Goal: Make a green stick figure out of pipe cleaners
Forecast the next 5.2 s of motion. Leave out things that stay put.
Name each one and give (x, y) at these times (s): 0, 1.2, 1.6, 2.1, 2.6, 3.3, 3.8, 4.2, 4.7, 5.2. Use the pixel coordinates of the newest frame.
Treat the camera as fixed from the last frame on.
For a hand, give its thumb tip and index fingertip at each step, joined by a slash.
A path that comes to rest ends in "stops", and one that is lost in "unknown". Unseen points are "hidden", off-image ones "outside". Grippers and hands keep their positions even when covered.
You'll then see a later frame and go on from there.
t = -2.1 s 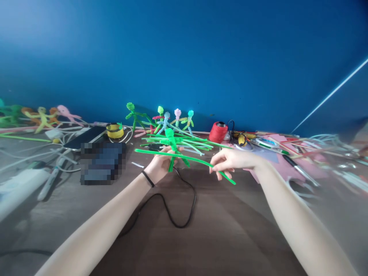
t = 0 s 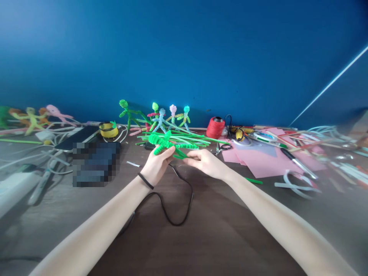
green pipe cleaner stick figure: (166, 143) (176, 158) (179, 159) (179, 159) (177, 161) (177, 175) (177, 180) (173, 163) (176, 178) (172, 180)
green pipe cleaner: (247, 180) (247, 175) (245, 176) (246, 176) (222, 167) (238, 166) (227, 159) (230, 160) (230, 160) (225, 156)
left hand: (174, 147)/(174, 144) (184, 156)/(182, 152) (185, 156)/(186, 152) (183, 154)/(185, 152) (181, 154)/(183, 158) (189, 170)/(190, 168) (189, 172)/(184, 163) (181, 156)/(174, 149) (189, 174)/(187, 163) (185, 173)/(181, 162)
right hand: (185, 160)/(184, 164) (188, 155)/(189, 165) (186, 156)/(187, 159) (187, 158)/(188, 159) (190, 161)/(187, 162) (193, 163)/(188, 163) (187, 164)/(187, 169) (189, 165)/(187, 166) (192, 170)/(189, 169) (187, 168)/(189, 171)

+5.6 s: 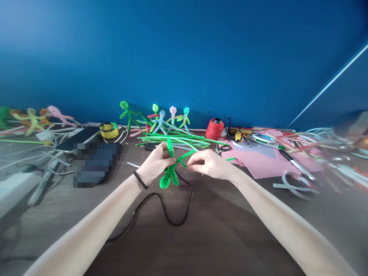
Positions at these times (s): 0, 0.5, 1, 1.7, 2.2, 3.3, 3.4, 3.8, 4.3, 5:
green pipe cleaner stick figure: (171, 166) (174, 182) (171, 180) (173, 178) (172, 184) (173, 175) (173, 181) (172, 186) (172, 176) (173, 170)
green pipe cleaner: (227, 160) (232, 163) (222, 159) (239, 167) (224, 160) (189, 167) (190, 174) (188, 175) (224, 159) (189, 159)
left hand: (180, 160)/(172, 152) (186, 180)/(184, 166) (181, 172)/(175, 159) (182, 172)/(178, 158) (183, 180)/(179, 165) (180, 170)/(177, 157) (182, 176)/(181, 162) (185, 183)/(182, 170) (180, 166)/(172, 156) (179, 163)/(175, 152)
right hand: (190, 169)/(188, 171) (191, 174)/(187, 174) (187, 171)/(187, 174) (191, 173)/(190, 174) (188, 170)/(188, 173) (191, 174)/(191, 175) (191, 177)/(192, 178) (190, 172)/(189, 174) (188, 164)/(186, 167) (191, 165)/(189, 165)

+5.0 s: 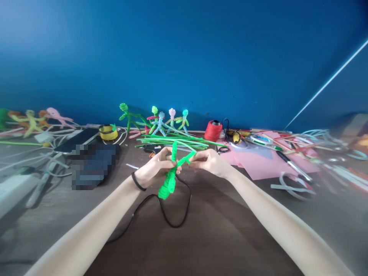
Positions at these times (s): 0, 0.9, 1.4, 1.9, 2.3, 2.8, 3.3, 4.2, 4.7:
green pipe cleaner stick figure: (172, 172) (172, 186) (173, 178) (174, 168) (174, 172) (168, 172) (168, 181) (166, 168) (166, 180)
green pipe cleaner: (188, 161) (189, 174) (224, 160) (187, 155) (189, 158) (187, 162) (223, 159) (187, 159) (189, 172)
left hand: (178, 165)/(174, 154) (185, 183)/(181, 170) (182, 168)/(177, 159) (179, 161)/(181, 158) (178, 166)/(181, 162) (183, 165)/(182, 165) (186, 178)/(184, 180) (180, 160)/(177, 163) (185, 177)/(184, 180)
right hand: (189, 167)/(188, 166) (189, 170)/(186, 173) (188, 165)/(187, 168) (191, 158)/(190, 157) (192, 162)/(191, 162) (190, 167)/(188, 166) (189, 168)/(186, 170) (189, 164)/(191, 163) (189, 168)/(188, 166)

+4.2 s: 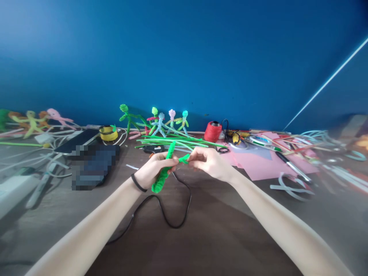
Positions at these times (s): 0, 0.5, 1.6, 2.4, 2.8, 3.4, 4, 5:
green pipe cleaner stick figure: (166, 169) (166, 181) (165, 169) (165, 183) (165, 180) (165, 171) (168, 185) (166, 169)
green pipe cleaner: (186, 159) (188, 172) (186, 157) (190, 173) (191, 168) (185, 159) (189, 183) (200, 172)
left hand: (180, 161)/(177, 164) (185, 178)/(183, 181) (178, 159)/(175, 161) (184, 181)/(185, 185) (183, 173)/(182, 177) (180, 160)/(176, 164) (185, 186)/(184, 190) (180, 157)/(176, 161)
right hand: (189, 165)/(190, 163) (189, 169)/(187, 167) (188, 163)/(192, 157) (191, 173)/(189, 176) (189, 168)/(186, 172) (188, 166)/(185, 168) (189, 178)/(184, 179) (186, 165)/(187, 164)

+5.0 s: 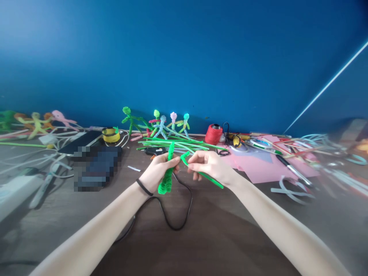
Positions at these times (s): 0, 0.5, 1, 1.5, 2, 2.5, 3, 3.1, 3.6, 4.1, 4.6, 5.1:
green pipe cleaner stick figure: (169, 171) (170, 178) (167, 185) (168, 181) (168, 172) (167, 173) (168, 173) (168, 174) (169, 186) (168, 177) (169, 171) (169, 187)
green pipe cleaner: (202, 174) (189, 167) (189, 176) (185, 171) (185, 162) (185, 163) (184, 164) (185, 165) (188, 179) (183, 166) (184, 160) (188, 179)
left hand: (182, 159)/(179, 163) (187, 166)/(183, 170) (188, 178)/(182, 182) (186, 170)/(181, 178) (183, 160)/(178, 170) (183, 166)/(181, 166) (182, 166)/(179, 169) (182, 167)/(179, 172) (186, 182)/(183, 187) (183, 166)/(180, 173) (180, 161)/(178, 166) (187, 184)/(183, 188)
right hand: (189, 167)/(189, 166) (189, 175)/(190, 175) (191, 171)/(186, 172) (187, 169)/(185, 173) (187, 168)/(189, 160) (191, 169)/(184, 163) (188, 169)/(185, 167) (189, 168)/(187, 170) (188, 174)/(185, 175) (187, 169)/(183, 172) (188, 167)/(186, 168) (190, 170)/(188, 172)

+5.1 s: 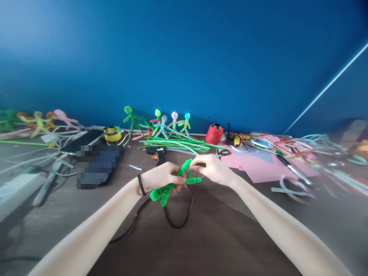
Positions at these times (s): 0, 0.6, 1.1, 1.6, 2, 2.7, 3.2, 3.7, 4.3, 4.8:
green pipe cleaner stick figure: (171, 185) (170, 172) (171, 179) (169, 184) (171, 181) (172, 170) (172, 172) (172, 185) (173, 180) (174, 169)
green pipe cleaner: (189, 177) (182, 162) (189, 170) (186, 177) (189, 166) (183, 159) (187, 164) (190, 182) (185, 170) (185, 161)
left hand: (189, 182)/(185, 186) (182, 161)/(178, 169) (187, 171)/(182, 177) (184, 181)/(180, 185) (184, 175)/(184, 176) (180, 161)/(179, 164) (181, 165)/(180, 169) (185, 184)/(185, 188) (186, 170)/(182, 174) (182, 161)/(182, 164)
right hand: (192, 168)/(190, 171) (186, 169)/(184, 171) (187, 173)/(187, 174) (185, 171)/(186, 175) (189, 161)/(191, 166) (188, 164)/(186, 169) (189, 170)/(190, 175) (188, 175)/(189, 175) (188, 167)/(187, 173) (187, 170)/(188, 177)

